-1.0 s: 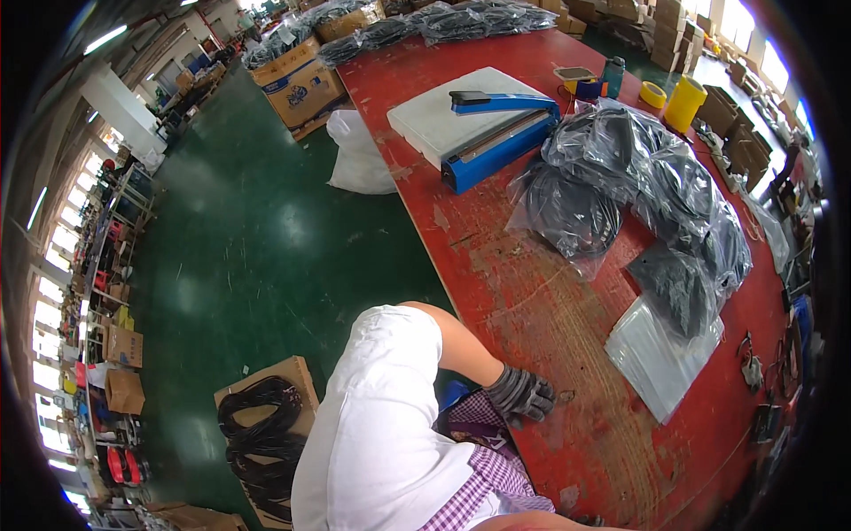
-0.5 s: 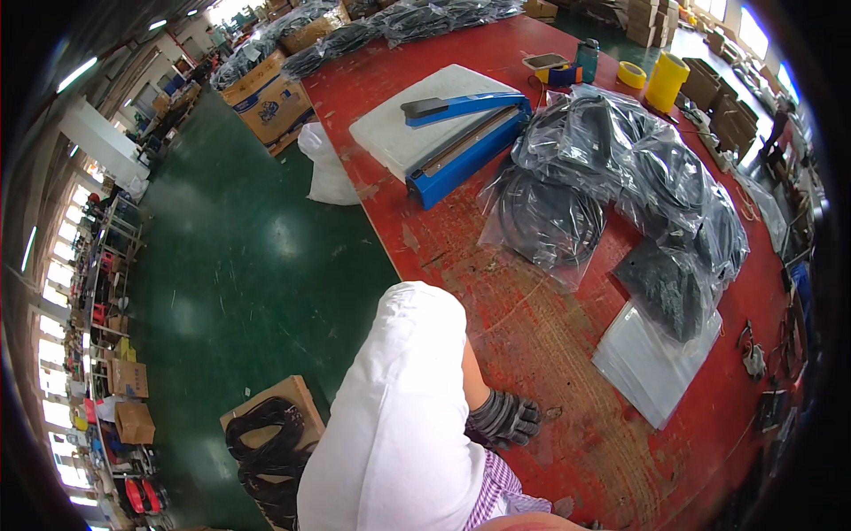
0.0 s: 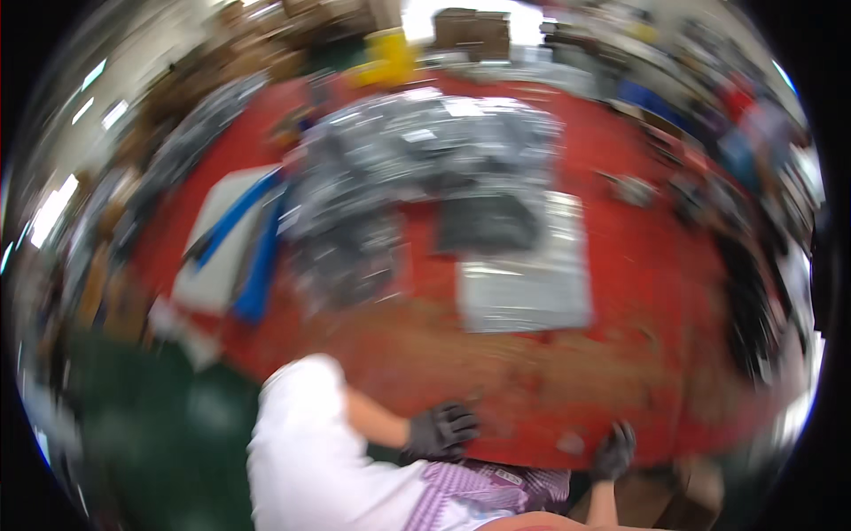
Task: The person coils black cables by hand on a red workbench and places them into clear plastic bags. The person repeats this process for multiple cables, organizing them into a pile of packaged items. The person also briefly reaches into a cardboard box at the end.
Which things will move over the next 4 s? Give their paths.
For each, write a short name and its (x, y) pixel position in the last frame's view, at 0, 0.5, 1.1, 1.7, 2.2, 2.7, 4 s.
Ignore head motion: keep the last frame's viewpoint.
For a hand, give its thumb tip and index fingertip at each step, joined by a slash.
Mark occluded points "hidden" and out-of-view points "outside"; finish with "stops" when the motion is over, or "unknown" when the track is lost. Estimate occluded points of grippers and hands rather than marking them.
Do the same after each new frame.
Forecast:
left hand: (462, 453)/(474, 435) (451, 435)/(461, 420) (447, 395)/(466, 382) (604, 440)/(629, 433) (598, 444)/(622, 435) (591, 454)/(610, 440) (655, 505)/(654, 503)
right hand: (611, 437)/(618, 428) (597, 442)/(614, 437) (598, 450)/(610, 450) (555, 516)/(566, 513) outside outside outside

